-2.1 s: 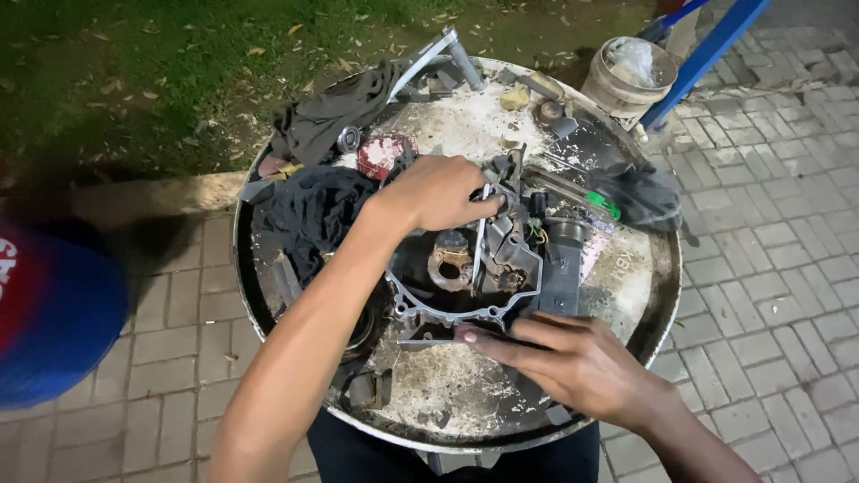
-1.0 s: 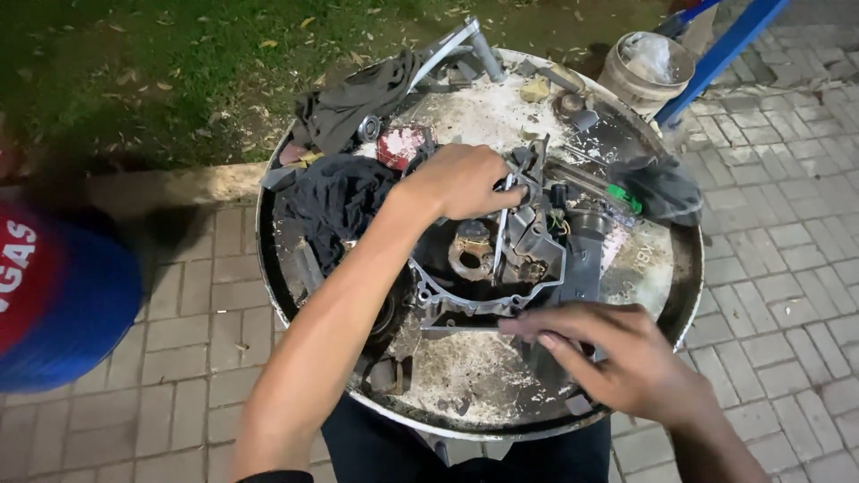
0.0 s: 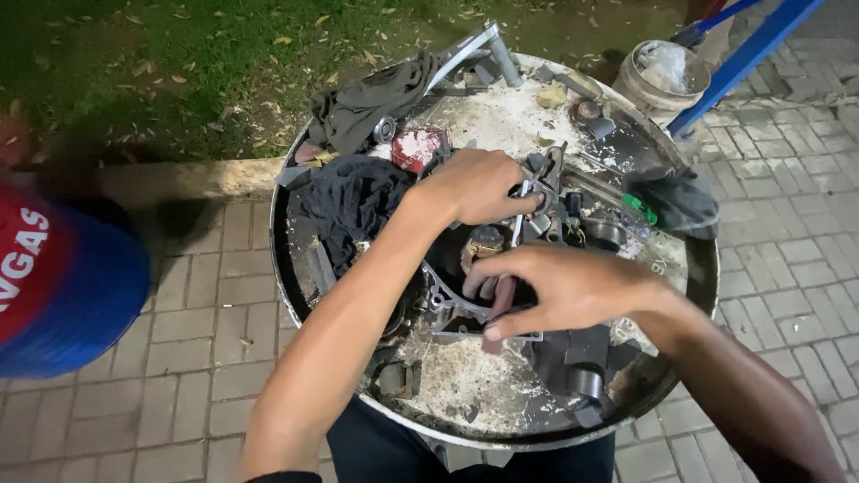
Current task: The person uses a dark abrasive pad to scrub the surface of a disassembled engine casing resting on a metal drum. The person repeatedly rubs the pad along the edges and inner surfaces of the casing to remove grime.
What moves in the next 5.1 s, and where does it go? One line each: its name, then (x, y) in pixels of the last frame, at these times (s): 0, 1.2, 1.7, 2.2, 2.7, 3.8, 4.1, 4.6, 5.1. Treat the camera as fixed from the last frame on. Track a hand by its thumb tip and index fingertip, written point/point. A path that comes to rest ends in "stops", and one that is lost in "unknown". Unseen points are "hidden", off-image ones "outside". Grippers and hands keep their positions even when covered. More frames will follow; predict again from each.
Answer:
small dark abrasive pad: (493, 341) (516, 244) (494, 312) (469, 304) (479, 288) (491, 302) (496, 304) (498, 304) (511, 305)
left hand: (543, 201)/(495, 213) (523, 209)/(489, 213) (538, 204)/(500, 209) (537, 202)/(500, 211) (537, 202)/(505, 205) stops
right hand: (486, 337)/(469, 286) (495, 268)/(473, 262) (487, 313)/(484, 317) (468, 305)/(466, 306) (486, 287)/(460, 280) (499, 304)/(466, 296) (497, 310)/(475, 306) (502, 315)/(489, 314) (517, 311)/(499, 307)

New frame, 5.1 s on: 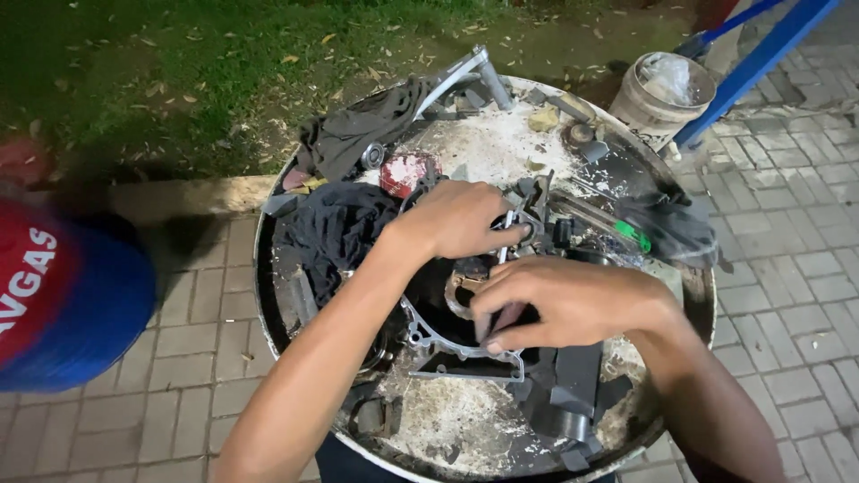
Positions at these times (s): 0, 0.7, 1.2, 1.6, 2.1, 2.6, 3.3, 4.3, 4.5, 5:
small dark abrasive pad: (489, 343) (496, 345) (459, 340) (446, 344) (436, 330) (417, 297) (422, 298) (422, 287) (414, 302) (400, 289)
left hand: (524, 237)/(495, 228) (522, 237)/(496, 226) (525, 235)/(498, 225) (526, 237)/(495, 237) (522, 238)/(485, 239) (523, 234)/(484, 243) (530, 223)/(500, 228) (521, 220)/(496, 232) (517, 220)/(492, 231) (518, 219)/(490, 237)
right hand: (494, 351)/(477, 346) (500, 352)/(474, 347) (460, 346)/(438, 342) (446, 347)/(425, 339) (436, 338)/(427, 331) (435, 312)/(402, 275) (438, 304)/(413, 292) (434, 287)/(413, 286) (418, 306)/(404, 306) (403, 300)/(401, 291)

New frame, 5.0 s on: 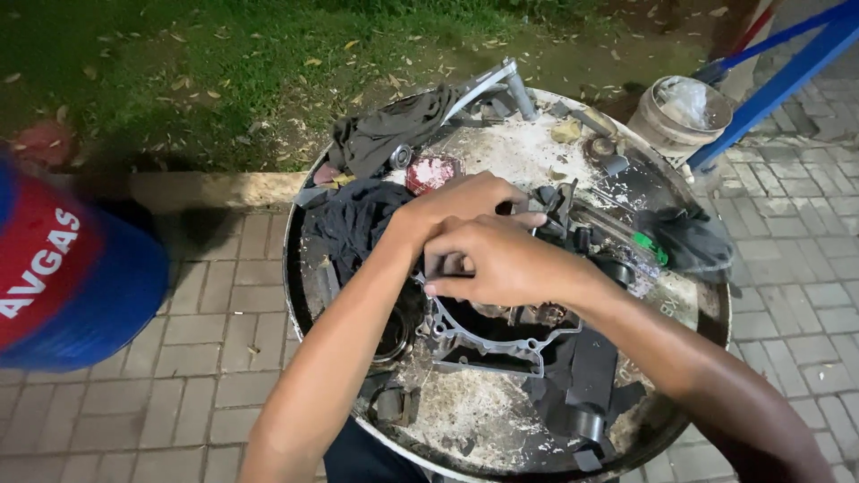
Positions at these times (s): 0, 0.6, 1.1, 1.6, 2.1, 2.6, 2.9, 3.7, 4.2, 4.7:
small dark abrasive pad: (428, 282) (441, 285) (441, 289) (439, 293) (435, 285) (437, 289) (427, 279) (425, 301) (431, 294) (422, 305)
right hand: (430, 292)/(428, 285) (446, 296)/(440, 295) (437, 298)/(443, 295) (439, 299)/(437, 292) (431, 295)/(435, 285) (436, 298)/(417, 280) (432, 287)/(417, 266) (431, 304)/(431, 295) (435, 291)/(428, 271) (424, 301)/(432, 288)

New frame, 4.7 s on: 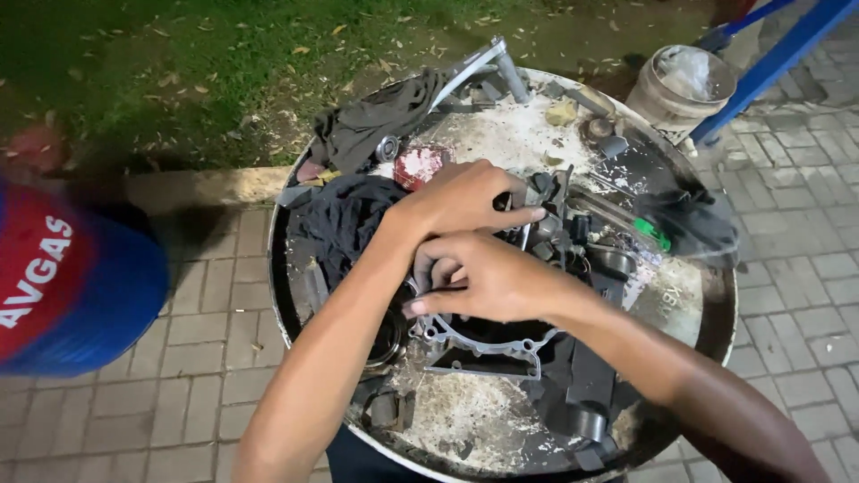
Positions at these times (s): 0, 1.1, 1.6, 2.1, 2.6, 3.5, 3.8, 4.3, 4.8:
small dark abrasive pad: (411, 309) (408, 306) (420, 297) (425, 295) (414, 302) (429, 299) (424, 301) (417, 308) (431, 295)
right hand: (412, 305)/(421, 290) (411, 312)/(416, 296) (425, 299)/(414, 294) (436, 300)/(406, 292) (432, 308)/(390, 299) (445, 303)/(401, 293) (437, 306)/(397, 302) (429, 306)/(393, 300) (442, 300)/(416, 287)

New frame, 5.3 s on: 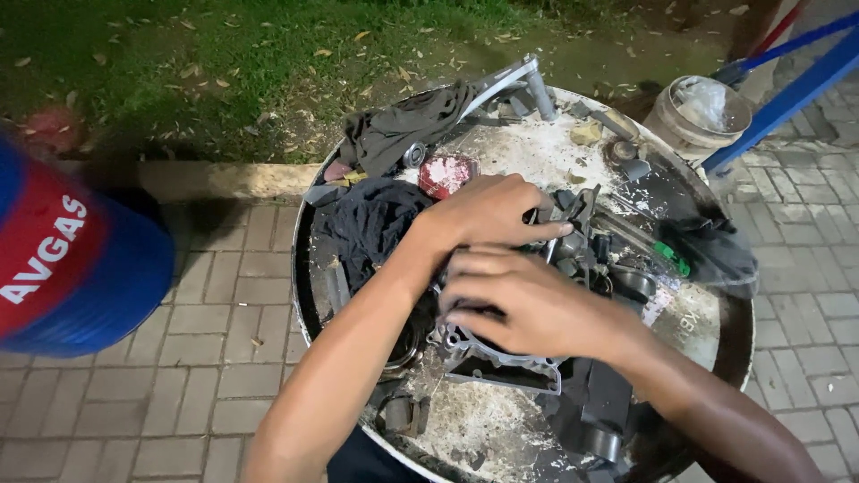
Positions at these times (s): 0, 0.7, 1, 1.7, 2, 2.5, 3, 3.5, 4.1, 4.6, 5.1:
small dark abrasive pad: (443, 314) (448, 305) (452, 304) (447, 310) (442, 312) (455, 303) (439, 317) (451, 299) (441, 314) (441, 319) (446, 296)
right hand: (456, 324)/(435, 306) (458, 315)/(442, 296) (465, 313)/(448, 292) (459, 319)/(434, 297) (454, 321)/(433, 296) (466, 313)/(444, 288) (454, 321)/(427, 298) (466, 308)/(439, 288) (455, 321)/(427, 310) (455, 323)/(424, 308) (459, 303)/(438, 290)

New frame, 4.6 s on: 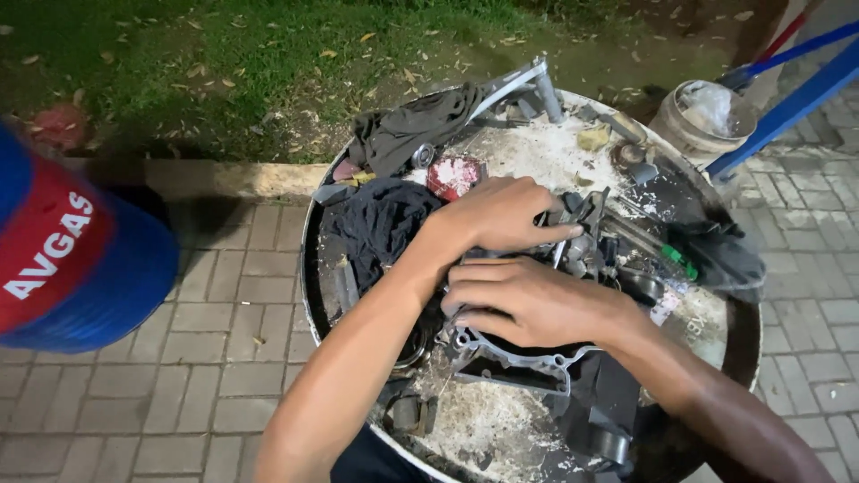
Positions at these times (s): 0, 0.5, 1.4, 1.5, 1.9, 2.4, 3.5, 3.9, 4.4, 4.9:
small dark abrasive pad: (450, 317) (456, 294) (445, 306) (444, 308) (452, 308) (452, 305) (445, 312) (449, 310) (443, 310) (452, 303)
right hand: (464, 320)/(433, 306) (469, 301)/(447, 287) (451, 310)/(435, 292) (448, 306)/(434, 291) (462, 303)/(434, 281) (455, 309)/(439, 286) (443, 310)/(424, 281) (454, 308)/(432, 288) (446, 314)/(430, 293) (454, 308)/(435, 293)

